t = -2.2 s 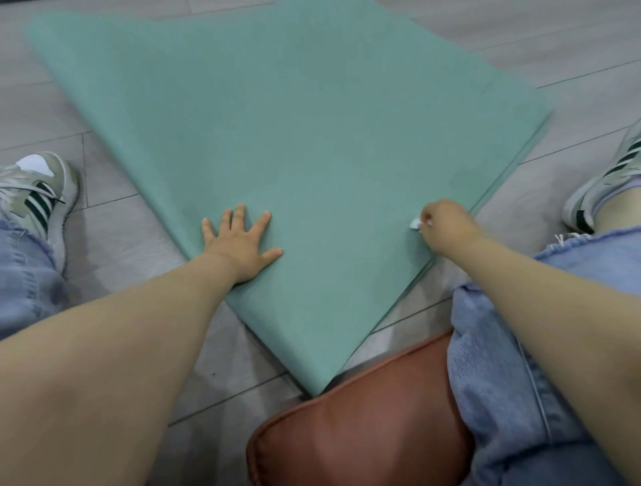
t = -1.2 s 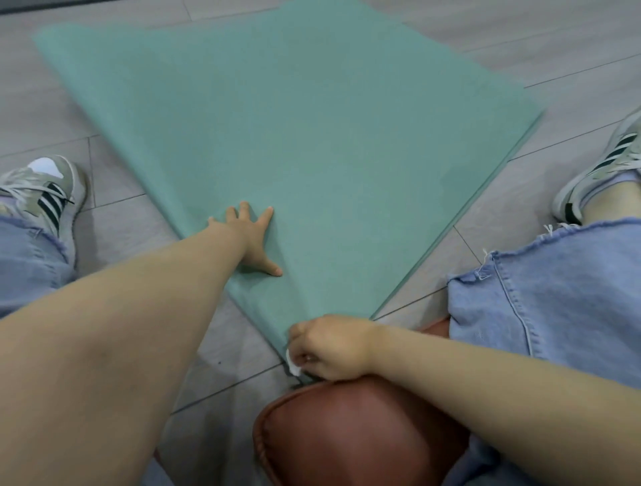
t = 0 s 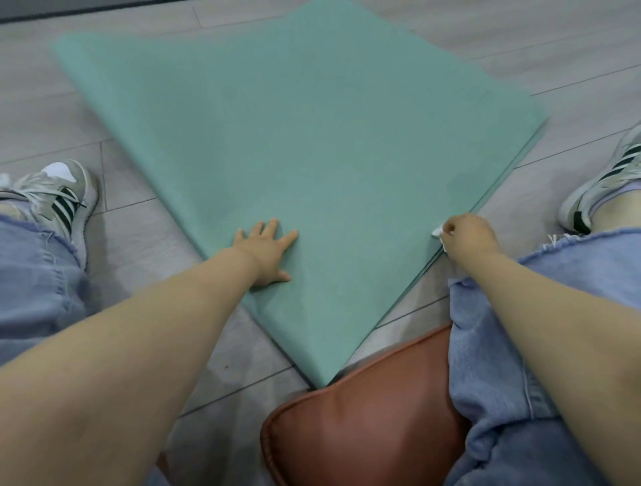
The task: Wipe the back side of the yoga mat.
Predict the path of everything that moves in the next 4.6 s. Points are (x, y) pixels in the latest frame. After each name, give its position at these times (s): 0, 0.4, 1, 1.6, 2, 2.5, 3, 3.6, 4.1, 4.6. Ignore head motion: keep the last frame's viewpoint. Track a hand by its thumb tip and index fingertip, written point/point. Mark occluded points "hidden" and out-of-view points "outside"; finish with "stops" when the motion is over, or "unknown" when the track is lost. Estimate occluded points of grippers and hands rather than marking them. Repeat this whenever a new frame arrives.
green folded yoga mat: (312, 158) (312, 158) (320, 156) (282, 153) (263, 168) (263, 163) stops
crumpled white wipe: (440, 234) (444, 241) (428, 244) (346, 295) (354, 254) (346, 201) (252, 181) (383, 164) (378, 162) (306, 189)
left hand: (290, 275)/(293, 227) (400, 309)/(379, 262) (365, 277)/(365, 267) (192, 277)/(233, 276) (161, 316)/(194, 300) (229, 238)/(235, 213) (222, 216)/(225, 185) (221, 216)/(228, 182) (227, 217)/(229, 181) (217, 222)/(231, 188)
right hand: (452, 234)/(452, 240) (444, 235)/(443, 235) (427, 248)/(425, 243) (346, 292)/(347, 290) (353, 243)/(355, 246) (354, 202)/(351, 193) (253, 184)/(255, 182) (377, 165)/(386, 170) (377, 166)/(382, 168) (307, 189)/(311, 193)

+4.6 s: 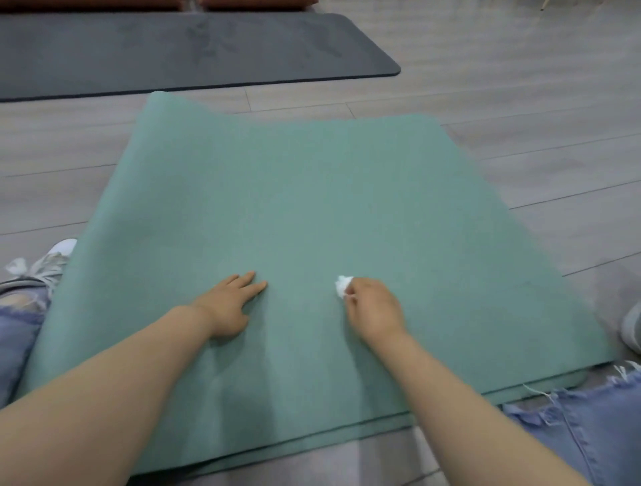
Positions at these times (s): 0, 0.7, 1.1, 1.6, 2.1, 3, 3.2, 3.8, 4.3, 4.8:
crumpled white wipe: (344, 287) (454, 303) (288, 351) (321, 356) (409, 344) (396, 370) (431, 361) (473, 348) (287, 274) (298, 368)
left hand: (244, 312)/(263, 274) (242, 314)/(271, 285) (263, 332)/(271, 296) (284, 383)/(264, 306) (264, 382)/(265, 306) (262, 384)/(265, 308) (262, 386)/(265, 309) (248, 320)/(257, 294) (232, 297)/(241, 294) (240, 309)/(249, 285)
right hand: (346, 288)/(347, 290) (458, 299)/(466, 310) (299, 367)/(299, 369) (331, 355)/(334, 355) (413, 351)/(416, 357) (404, 379)/(406, 386) (439, 377)/(437, 378) (485, 368)/(489, 367) (298, 274)/(299, 271) (314, 356)/(308, 355)

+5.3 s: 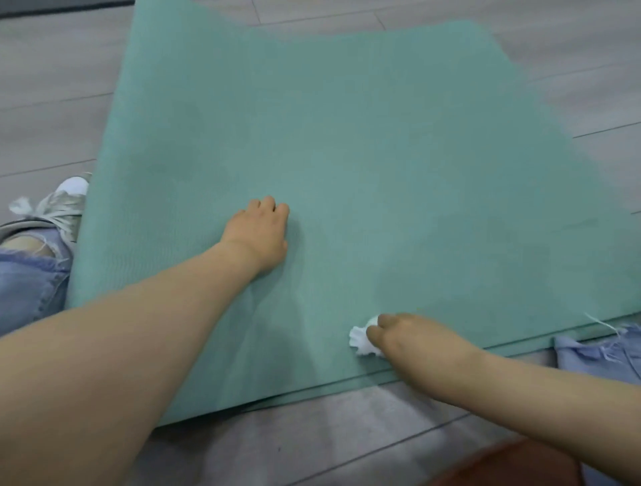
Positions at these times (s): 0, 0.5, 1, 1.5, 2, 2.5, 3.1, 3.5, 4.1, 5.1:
green folded yoga mat: (330, 185) (330, 185) (330, 185) (330, 185) (330, 185) (330, 185) (330, 185) (330, 185) (330, 185) (359, 122)
crumpled white wipe: (364, 339) (354, 241) (384, 189) (400, 334) (387, 287) (406, 217) (413, 213) (444, 229) (480, 279) (548, 244)
left hand: (278, 236)/(278, 218) (301, 255)/(309, 218) (304, 256)/(310, 219) (302, 257)/(307, 224) (306, 254)/(305, 229) (338, 321)/(334, 295) (400, 347)/(388, 300) (401, 369)/(392, 313) (362, 361)/(399, 318) (365, 192)/(411, 195)
right hand: (395, 339)/(377, 338) (370, 245)/(369, 241) (398, 196)/(397, 190) (412, 328)/(398, 317) (407, 291)/(398, 282) (427, 226)/(413, 219) (424, 219)/(423, 208) (455, 241)/(450, 239) (488, 286)/(492, 295) (557, 266)/(558, 272)

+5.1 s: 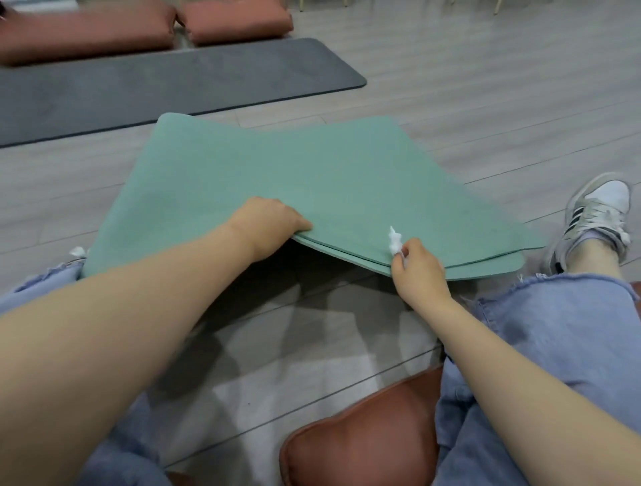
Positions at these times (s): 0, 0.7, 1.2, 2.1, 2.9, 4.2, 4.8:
green folded yoga mat: (290, 185) (290, 176) (284, 178) (291, 164) (173, 187) (182, 180) (169, 179)
crumpled white wipe: (396, 241) (368, 238) (382, 212) (353, 224) (326, 263) (264, 206) (246, 173)
left hand: (283, 218)/(312, 220) (263, 198)/(296, 195) (213, 243)/(249, 212) (164, 141)/(203, 145) outside/(59, 197) (122, 222)/(154, 216) (151, 214)/(164, 202)
right hand: (402, 253)/(405, 257) (367, 267)/(367, 238) (394, 225)/(384, 208) (357, 241)/(353, 226) (338, 277)/(325, 262) (287, 222)/(275, 205) (265, 187)/(256, 174)

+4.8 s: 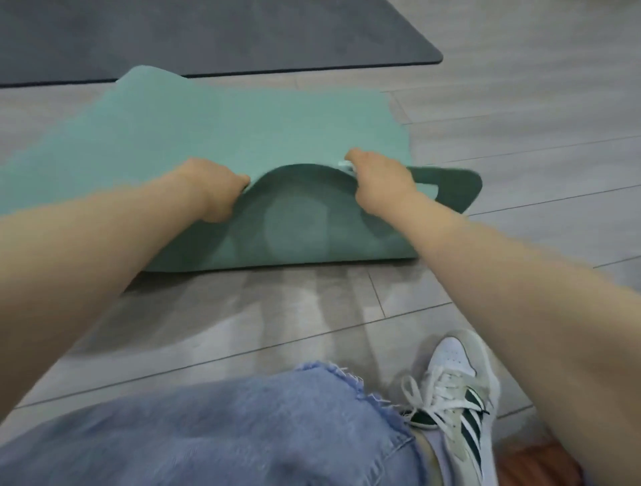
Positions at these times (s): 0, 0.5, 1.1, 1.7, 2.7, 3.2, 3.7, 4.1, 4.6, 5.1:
green folded yoga mat: (240, 155) (231, 201) (235, 217) (224, 220) (235, 199) (219, 207) stops
crumpled white wipe: (347, 165) (369, 284) (442, 263) (441, 285) (430, 225) (336, 211) (329, 205) (263, 232) (292, 230) (306, 210)
left hand: (229, 203)/(241, 188) (266, 331)/(274, 293) (315, 327)/(323, 275) (297, 336)/(309, 340) (300, 337)/(312, 280) (315, 318)/(318, 276) (250, 265)/(251, 244) (226, 249)/(238, 238) (226, 248)/(233, 229) (224, 247)/(232, 230)
right hand: (370, 186)/(357, 167) (341, 267)/(346, 287) (430, 256)/(445, 271) (421, 278)/(431, 285) (429, 220)/(438, 218) (344, 214)/(342, 212) (331, 207)/(334, 204) (275, 240)/(272, 239) (298, 234)/(297, 234) (314, 219)/(312, 219)

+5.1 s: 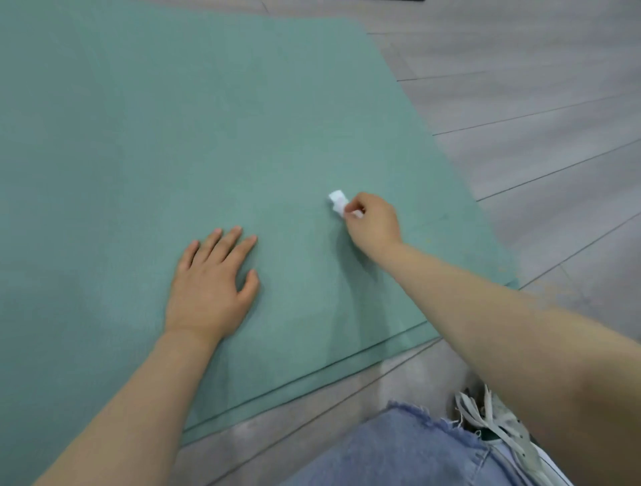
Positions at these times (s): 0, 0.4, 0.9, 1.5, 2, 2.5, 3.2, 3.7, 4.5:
crumpled white wipe: (343, 204) (454, 208) (394, 206) (366, 260) (345, 258) (490, 213) (362, 277) (447, 208) (382, 292)
left hand: (250, 272)/(248, 241) (238, 271)/(239, 243) (237, 270)/(238, 242) (236, 275)/(230, 249) (310, 307)/(275, 281) stops
right hand: (356, 216)/(351, 215) (454, 214)/(456, 218) (400, 210)/(400, 214) (383, 270)/(380, 268) (365, 267)/(353, 258) (494, 228)/(491, 225) (367, 285)/(352, 268) (451, 213)/(450, 217) (402, 293)/(391, 292)

